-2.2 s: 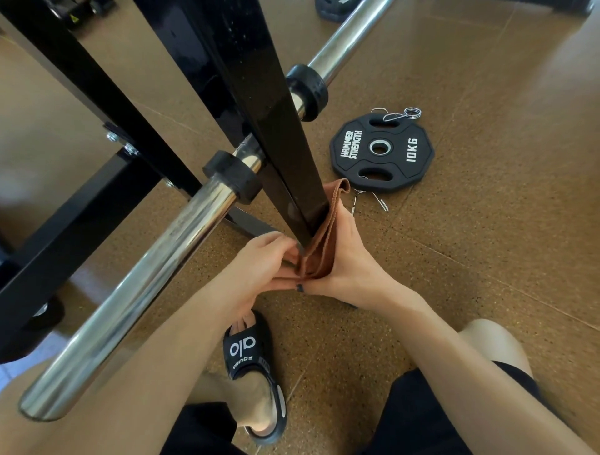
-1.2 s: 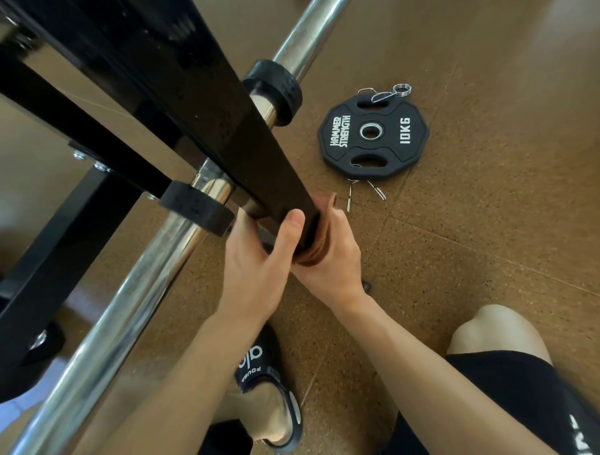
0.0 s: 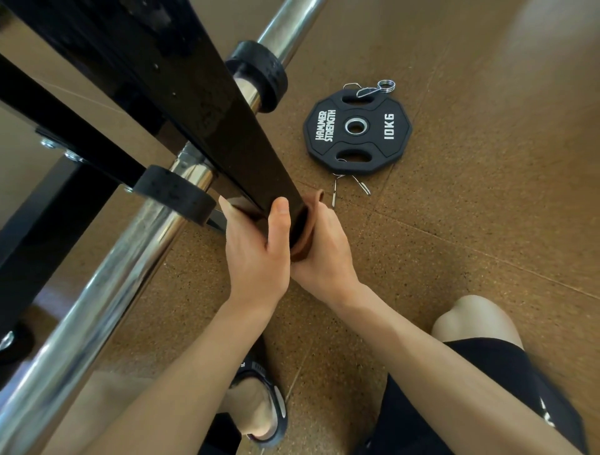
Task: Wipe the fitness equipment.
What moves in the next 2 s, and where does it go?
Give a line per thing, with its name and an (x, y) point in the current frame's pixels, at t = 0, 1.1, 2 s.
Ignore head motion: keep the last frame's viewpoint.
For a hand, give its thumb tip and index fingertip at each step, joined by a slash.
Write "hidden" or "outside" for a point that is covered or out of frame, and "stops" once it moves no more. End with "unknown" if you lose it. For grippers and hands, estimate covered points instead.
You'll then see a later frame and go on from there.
brown cleaning cloth: (307, 225) (333, 268) (273, 170)
left hand: (283, 197)/(262, 179) (284, 191)/(255, 182) (255, 215)/(256, 200)
right hand: (270, 241)/(291, 206) (313, 283)/(321, 252) (215, 203)/(253, 144)

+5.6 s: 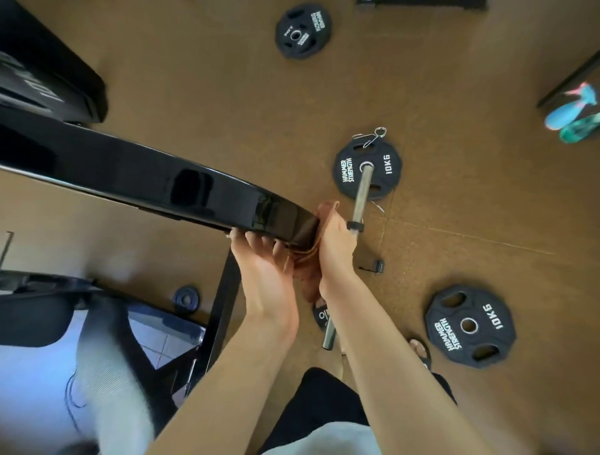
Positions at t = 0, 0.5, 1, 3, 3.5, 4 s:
brown cleaning cloth: (311, 255) (313, 253) (328, 261) hidden (326, 264) outside
left hand: (243, 223)/(266, 197) (248, 229)/(267, 216) (241, 220)/(264, 201) (240, 230)/(284, 214) (231, 253)/(249, 250) outside
right hand: (330, 208)/(321, 213) (328, 212)/(322, 220) (334, 227)/(338, 236) unknown

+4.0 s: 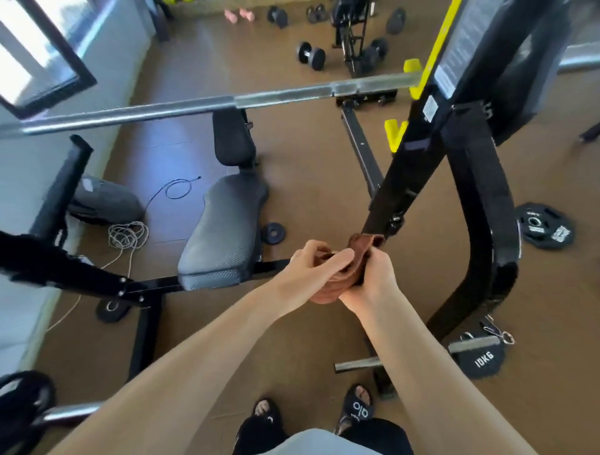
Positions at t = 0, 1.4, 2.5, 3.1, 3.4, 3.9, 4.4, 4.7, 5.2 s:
brown cleaning cloth: (344, 270) outside outside outside outside outside outside outside outside
left hand: (357, 249)/(341, 254) outside outside outside outside outside outside outside outside
right hand: (357, 241)/(341, 240) outside/(6, 316) outside outside outside outside outside outside outside

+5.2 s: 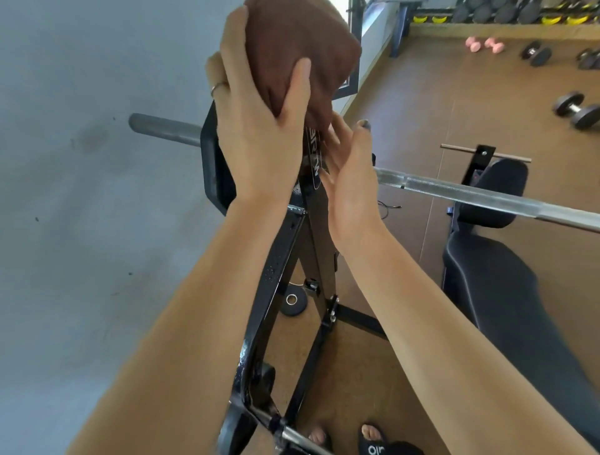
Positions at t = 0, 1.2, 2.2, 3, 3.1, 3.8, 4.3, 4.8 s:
brown cleaning cloth: (298, 54) (287, 69) (291, 148) (301, 178) (301, 182) (292, 245) (270, 298) (291, 253)
left hand: (296, 65)/(242, 30) (301, 83)/(226, 74) (320, 169)/(277, 142) (330, 185)/(280, 175) (321, 193)/(277, 181) (302, 261)/(270, 232) (280, 320)/(250, 302) (299, 269)/(269, 243)
right hand: (355, 130)/(323, 116) (358, 120)/(331, 116) (354, 127)/(320, 131) unknown

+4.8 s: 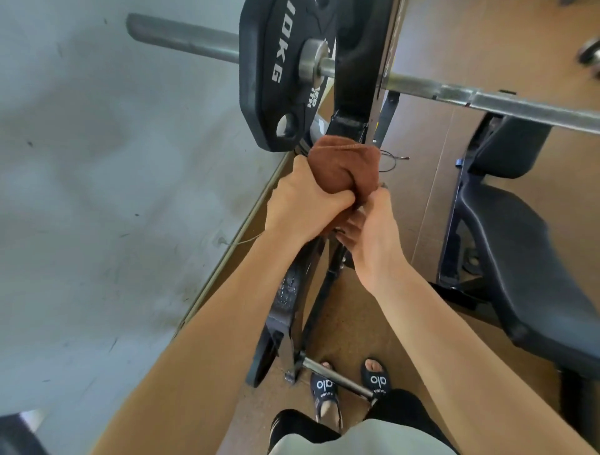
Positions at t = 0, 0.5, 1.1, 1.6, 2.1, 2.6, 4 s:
brown cleaning cloth: (343, 174) (292, 269) (299, 280) (308, 253) (308, 288) (335, 260) (297, 337)
left hand: (354, 190)/(315, 164) (324, 280)/(291, 258) (306, 256)/(297, 244) (331, 242)/(291, 217) (323, 266)/(287, 244) (338, 203)/(297, 186) (309, 330)/(286, 330)
right hand: (374, 184)/(349, 192) (306, 242)/(328, 211) (308, 232)/(310, 238) (301, 176)/(364, 136) (336, 152)/(368, 135) (282, 177)/(305, 185) (280, 174)/(310, 185)

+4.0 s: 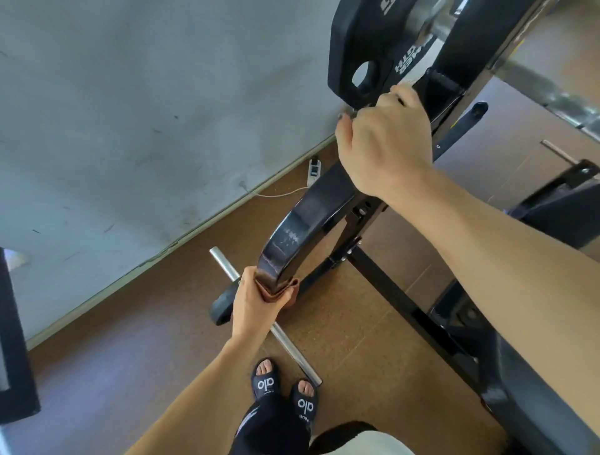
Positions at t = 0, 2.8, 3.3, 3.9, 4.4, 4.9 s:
brown cleaning cloth: (278, 293) hidden hidden (260, 315) (251, 318) (250, 317)

